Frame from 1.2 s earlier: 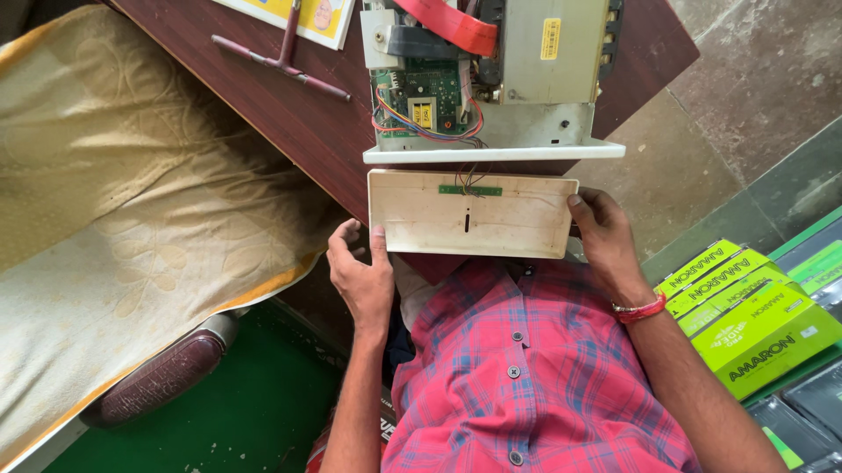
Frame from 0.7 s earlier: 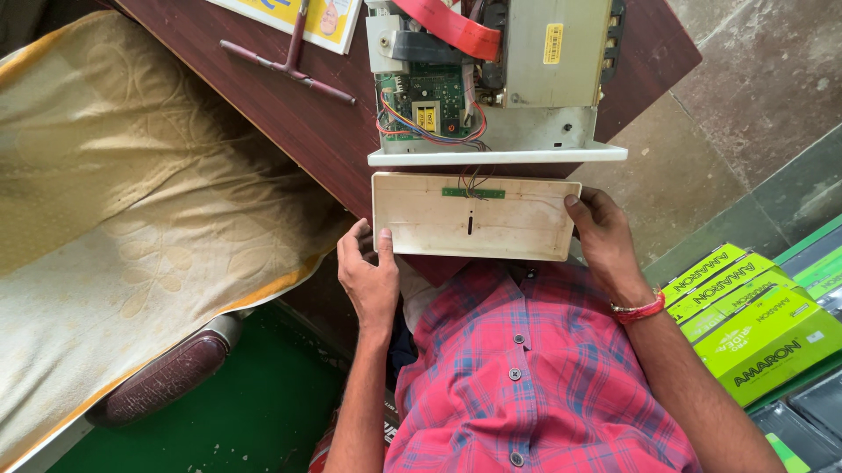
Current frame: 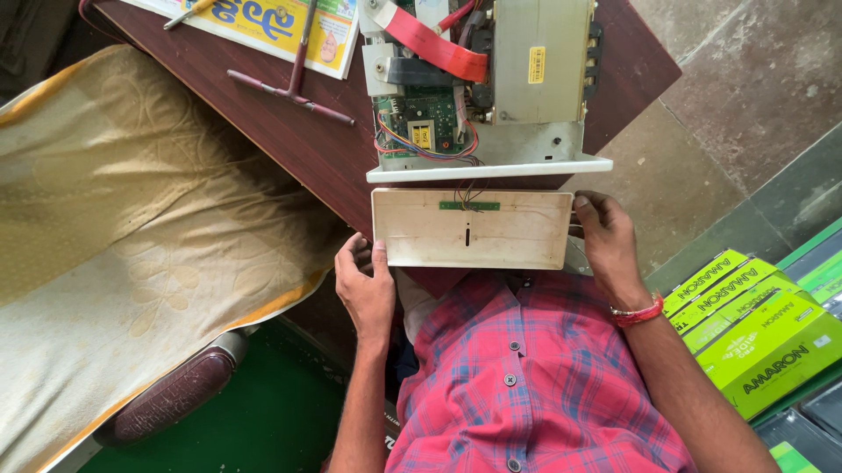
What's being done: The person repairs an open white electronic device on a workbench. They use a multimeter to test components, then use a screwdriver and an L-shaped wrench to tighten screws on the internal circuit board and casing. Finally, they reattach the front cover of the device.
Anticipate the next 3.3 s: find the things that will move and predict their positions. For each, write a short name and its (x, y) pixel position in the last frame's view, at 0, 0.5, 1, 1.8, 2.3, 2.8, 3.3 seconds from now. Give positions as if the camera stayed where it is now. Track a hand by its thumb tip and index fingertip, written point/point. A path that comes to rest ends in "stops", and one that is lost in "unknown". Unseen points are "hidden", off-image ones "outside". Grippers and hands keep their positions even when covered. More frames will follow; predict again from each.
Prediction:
cream plastic front cover: (471, 229) (451, 240) (451, 240) (423, 303) (421, 302) (442, 264) (424, 252)
open white electronic device: (482, 84) (482, 84) (482, 84) (482, 84) (482, 84) (470, 121) (442, 124)
left hand: (378, 243)/(360, 235) (332, 294)/(319, 290) (383, 291)/(392, 285) (407, 320)/(411, 313) (462, 288)/(452, 289) (517, 189)/(469, 200) (471, 197)/(453, 203)
right hand: (581, 200)/(574, 196) (611, 187)/(600, 187) (612, 204)/(612, 196) (567, 247)/(566, 235) (484, 67)/(467, 33) (497, 24)/(487, 10) (451, 30)/(451, 4)

